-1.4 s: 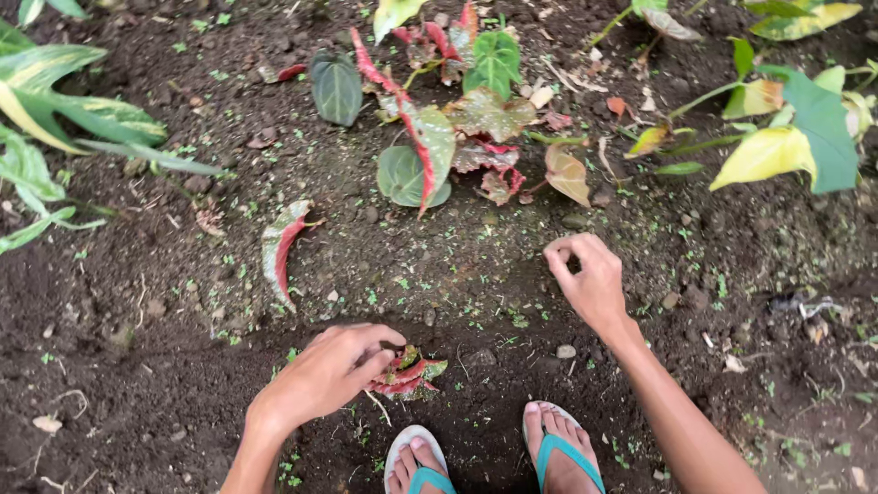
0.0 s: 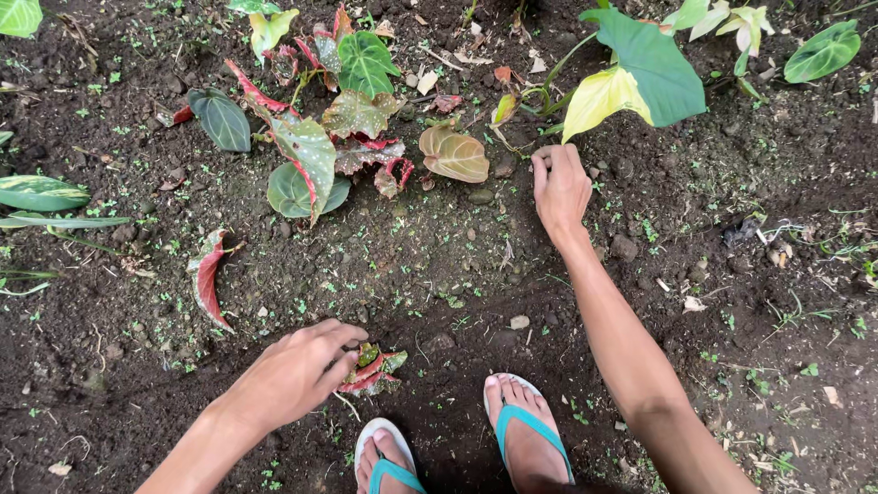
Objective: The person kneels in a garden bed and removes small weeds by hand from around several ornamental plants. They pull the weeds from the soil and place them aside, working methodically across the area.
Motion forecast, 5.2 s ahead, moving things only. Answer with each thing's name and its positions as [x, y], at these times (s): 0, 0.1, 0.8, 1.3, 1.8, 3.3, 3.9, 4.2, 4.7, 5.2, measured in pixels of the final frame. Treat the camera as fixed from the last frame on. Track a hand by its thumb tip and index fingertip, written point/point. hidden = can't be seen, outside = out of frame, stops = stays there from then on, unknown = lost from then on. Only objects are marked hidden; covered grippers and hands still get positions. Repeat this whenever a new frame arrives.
brown heart-shaped leaf: [454, 154] [454, 154] [454, 154] [453, 141] [442, 143] [437, 147] [436, 151] [436, 149] [454, 157] [454, 157]
left hand: [350, 358]/[361, 330] [347, 356]/[358, 326] [453, 239]/[457, 226] [455, 192]/[462, 161] [434, 195]/[442, 164] [438, 209]/[444, 179] [440, 210]/[446, 181] [439, 214]/[446, 184] [463, 232]/[470, 209] [436, 253]/[428, 210]
right hand: [535, 158]/[542, 156] [529, 160]/[537, 155] [532, 178]/[541, 173] [525, 171]/[532, 170] [473, 175]/[480, 153] [487, 153]/[491, 143] [480, 132]/[487, 141] [465, 121]/[471, 116] [468, 80]/[471, 78] [475, 96]/[475, 92]

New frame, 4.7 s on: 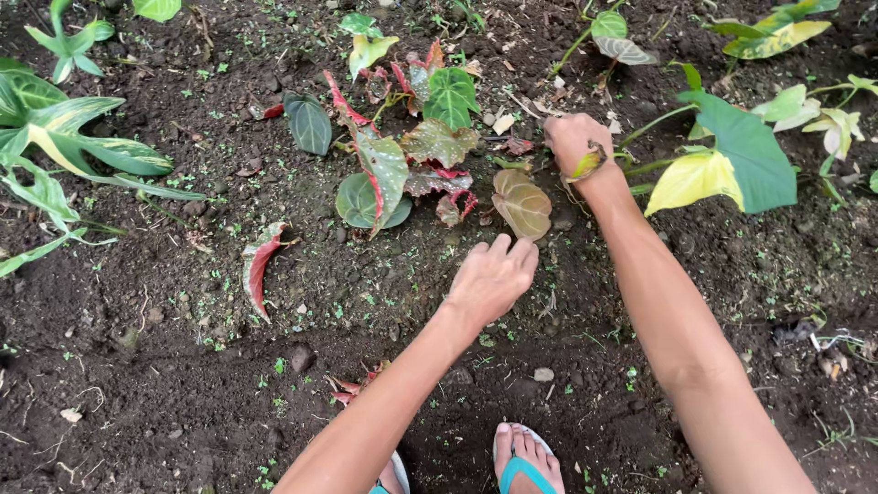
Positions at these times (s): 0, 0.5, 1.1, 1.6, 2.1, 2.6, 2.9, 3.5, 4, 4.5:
small dried reddish-brown leaf: [517, 145] [517, 145] [517, 145] [517, 145] [517, 145] [517, 145] [523, 178] [535, 247] [546, 305] [464, 402]
left hand: [511, 274]/[523, 254] [478, 288]/[481, 245] [485, 277]/[462, 229] [487, 281]/[462, 229] [488, 290]/[460, 231] [487, 291]/[459, 229] [488, 291]/[458, 228] [487, 292]/[456, 228] [479, 294]/[454, 228] [469, 332]/[479, 283]
right hand: [545, 131]/[548, 130] [547, 146]/[548, 142] [554, 160]/[556, 154] [540, 135]/[560, 133] [523, 118]/[531, 112] [519, 105]/[530, 102] [497, 135]/[508, 98] [526, 137]/[524, 129] [556, 291]/[559, 277] [685, 335]/[700, 330]

